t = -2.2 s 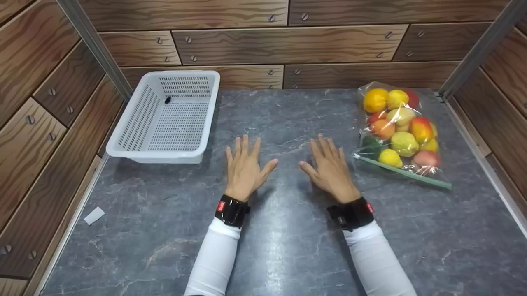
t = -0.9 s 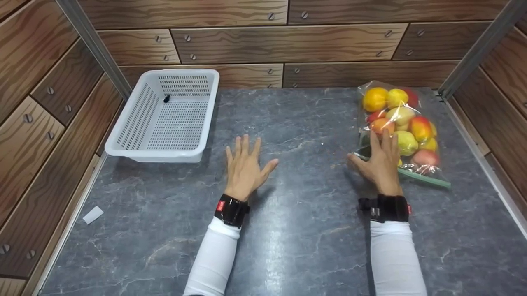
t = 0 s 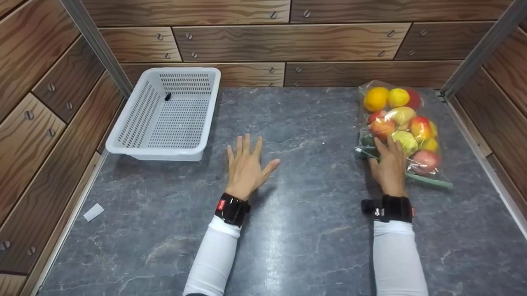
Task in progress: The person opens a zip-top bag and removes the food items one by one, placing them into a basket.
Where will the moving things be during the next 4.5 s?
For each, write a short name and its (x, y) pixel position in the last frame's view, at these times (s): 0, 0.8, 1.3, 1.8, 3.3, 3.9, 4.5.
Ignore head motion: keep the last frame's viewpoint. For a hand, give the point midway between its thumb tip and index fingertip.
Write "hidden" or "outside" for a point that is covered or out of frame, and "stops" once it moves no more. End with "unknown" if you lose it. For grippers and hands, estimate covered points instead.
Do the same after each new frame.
clear zip-top bag of fruit: (400, 131) (385, 131) (361, 134) (329, 138) (292, 144) (292, 144) (290, 140)
dark green avocado: (369, 145) (353, 133) (328, 134) (298, 142) hidden hidden (271, 145)
round pinkish-red fruit: (425, 161) (401, 163) (379, 165) hidden hidden hidden hidden
left hand: (277, 153) (279, 152) (296, 153) (305, 159) (297, 168) (299, 169) (280, 154)
right hand: (378, 153) (358, 147) (336, 148) (311, 157) (296, 166) (295, 166) (309, 160)

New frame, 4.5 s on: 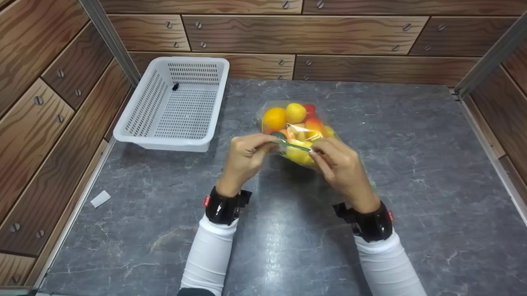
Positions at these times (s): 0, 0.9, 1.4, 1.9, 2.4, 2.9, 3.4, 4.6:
clear zip-top bag of fruit: (298, 134) (286, 133) (284, 133) (285, 132) (285, 133) (283, 137) (281, 138) (290, 134)
small yellow lemon: (296, 152) (273, 139) (267, 138) (269, 138) (270, 139) (266, 152) (266, 166) (272, 156)
dark green avocado: (278, 139) (255, 126) (251, 125) (250, 125) (250, 126) (249, 137) (252, 150) hidden
round pinkish-red fruit: hidden (313, 155) (305, 151) (307, 150) (307, 152) (303, 159) (296, 158) (295, 162)
left hand: (288, 148) (249, 126) (239, 124) (239, 125) (242, 126) (248, 137) (260, 165) (266, 150)
right hand: (316, 155) (329, 152) (338, 152) (347, 154) (340, 155) (315, 160) (310, 160) (309, 165)

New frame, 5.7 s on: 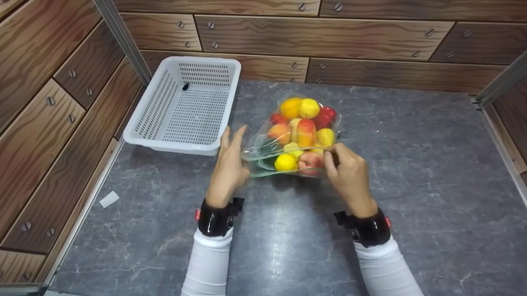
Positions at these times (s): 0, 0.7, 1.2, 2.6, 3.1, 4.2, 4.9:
small yellow lemon: (286, 164) (286, 164) (286, 164) (285, 168) (282, 165) (282, 163) (245, 136)
left hand: (251, 153) (288, 162) (293, 157) (288, 173) (286, 170) (288, 166) (252, 142)
right hand: (334, 156) (329, 160) (326, 162) (321, 179) (319, 170) (325, 169) (324, 169)

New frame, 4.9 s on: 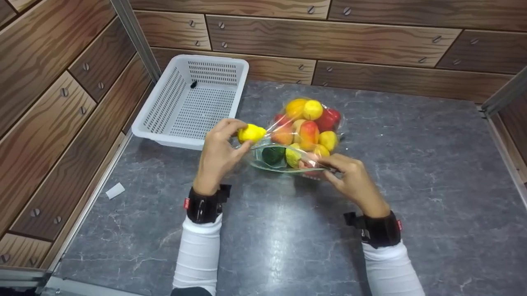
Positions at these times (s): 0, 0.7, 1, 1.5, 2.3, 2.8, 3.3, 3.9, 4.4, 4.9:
small yellow lemon: (251, 133) (213, 114) (211, 123) hidden hidden (214, 137) stops
left hand: (257, 140) (222, 119) (219, 130) (220, 139) (233, 126) (270, 143) (294, 167) (295, 172) (285, 164) (281, 164)

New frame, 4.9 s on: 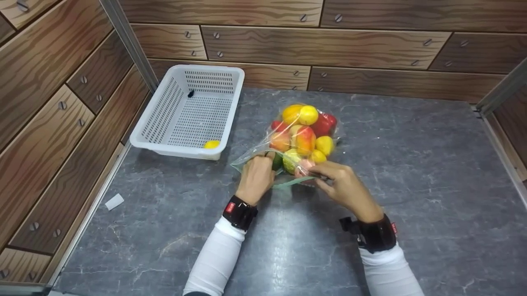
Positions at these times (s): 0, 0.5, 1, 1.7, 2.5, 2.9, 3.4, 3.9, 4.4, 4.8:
dark green avocado: (276, 162) (276, 162) (276, 165) (274, 169) (247, 148) (232, 131) (209, 119) (203, 128) (200, 134) (201, 140)
left hand: (279, 170) (277, 170) (277, 172) (280, 175) (256, 152) (241, 136) (219, 124) (212, 134) (207, 143) (207, 144)

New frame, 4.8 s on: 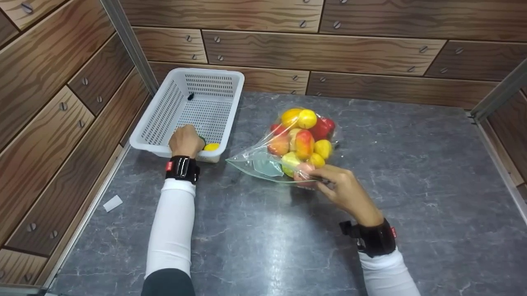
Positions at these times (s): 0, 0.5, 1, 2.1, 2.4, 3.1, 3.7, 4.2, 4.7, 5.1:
round pinkish-red fruit: (305, 175) (305, 175) (305, 175) (305, 175) (305, 175) (303, 177) (301, 179) (297, 181) (282, 178) (276, 175)
left hand: (207, 147) (208, 142) (258, 147) (297, 181) (313, 178) (315, 182) (315, 184) (309, 182) (293, 182) (287, 176)

